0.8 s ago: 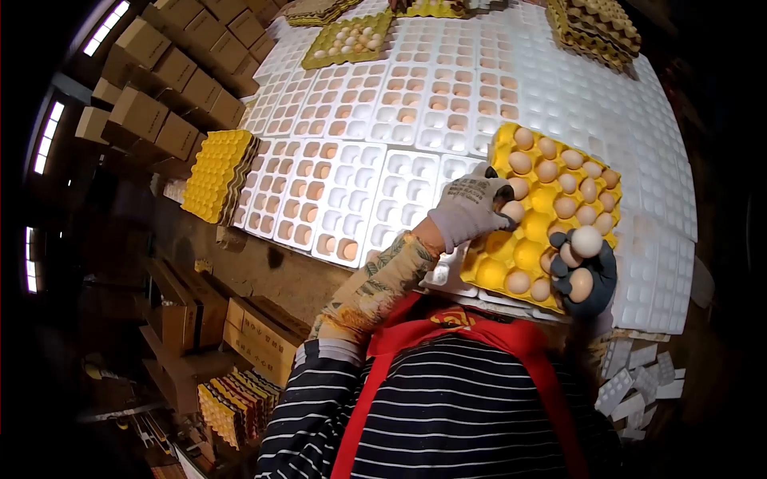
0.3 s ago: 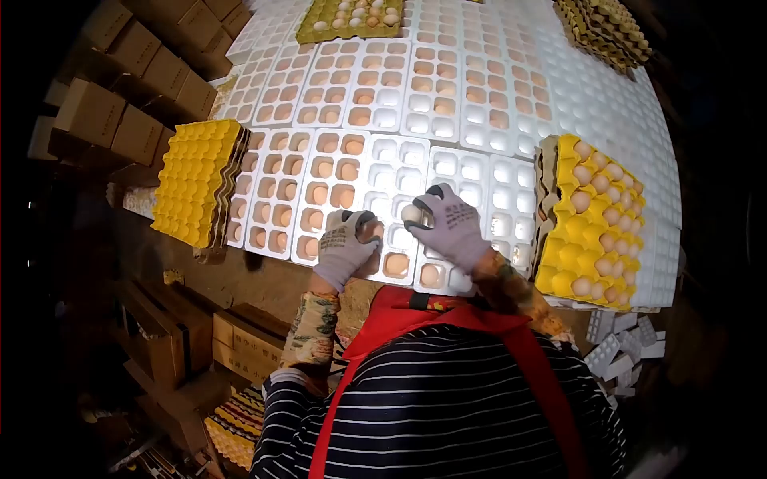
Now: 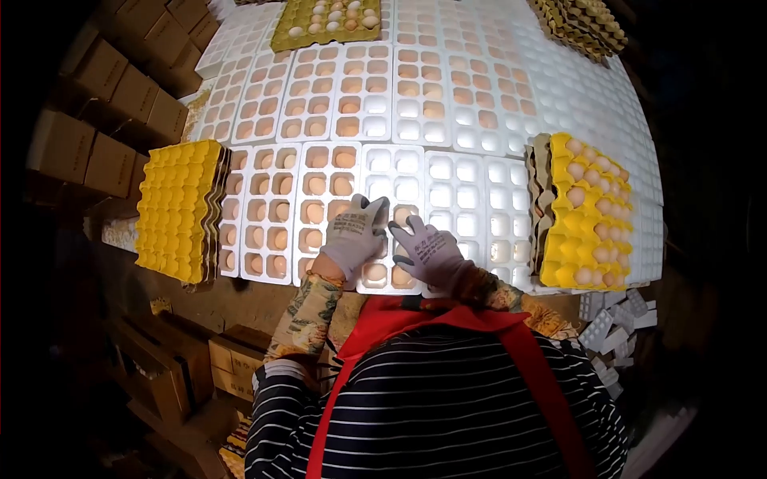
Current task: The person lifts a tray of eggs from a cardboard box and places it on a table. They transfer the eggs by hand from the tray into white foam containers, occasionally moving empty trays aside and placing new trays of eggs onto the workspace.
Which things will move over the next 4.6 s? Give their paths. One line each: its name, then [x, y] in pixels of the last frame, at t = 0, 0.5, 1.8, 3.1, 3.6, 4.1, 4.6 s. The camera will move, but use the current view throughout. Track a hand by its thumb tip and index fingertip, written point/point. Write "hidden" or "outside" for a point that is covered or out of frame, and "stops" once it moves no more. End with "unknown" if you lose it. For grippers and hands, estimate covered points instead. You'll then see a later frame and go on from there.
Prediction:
brown egg: hidden hidden [674, 259] [654, 238] [412, 149] hidden hidden
brown egg: [584, 275] [584, 275] [607, 268] [497, 221] [373, 125] [351, 100] [374, 113]
left hand: [380, 234]/[381, 206] [399, 155]/[400, 138] [648, 289]/[650, 278] [553, 253]/[533, 233] [388, 127]/[376, 105] [356, 75]/[357, 67] [386, 112]/[373, 91]
right hand: [398, 259]/[398, 232] [496, 186]/[503, 160] [681, 252]/[672, 243] [653, 252]/[659, 235] [417, 164]/[416, 146] [387, 80]/[390, 71] [539, 148]/[547, 119]

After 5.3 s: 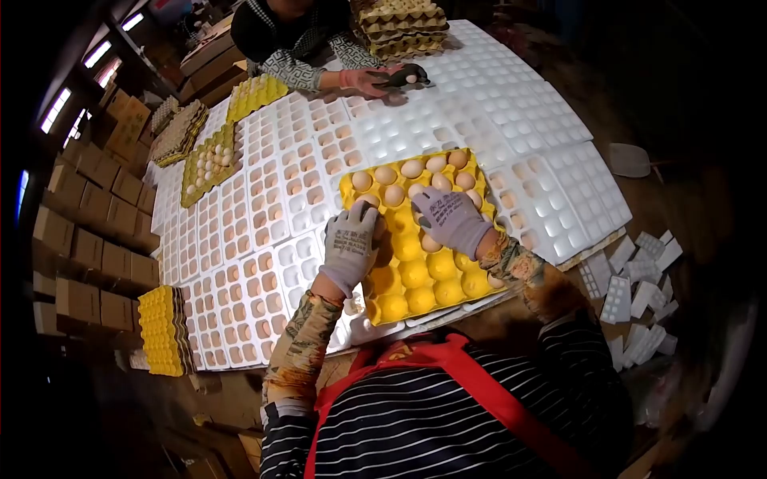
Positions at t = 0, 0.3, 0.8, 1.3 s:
brown egg: [376, 225] [324, 217] [349, 211] hidden
brown egg: [431, 241] [431, 241] [442, 226] [422, 199]
brown egg: [425, 217] [468, 198] [477, 229] hidden
left hand: [378, 240]/[375, 210] [321, 213]/[329, 196] [367, 219]/[355, 195] [394, 214]/[393, 195]
right hand: [422, 221]/[417, 201] [464, 175]/[448, 181] [460, 219]/[444, 204] [422, 207]/[418, 186]

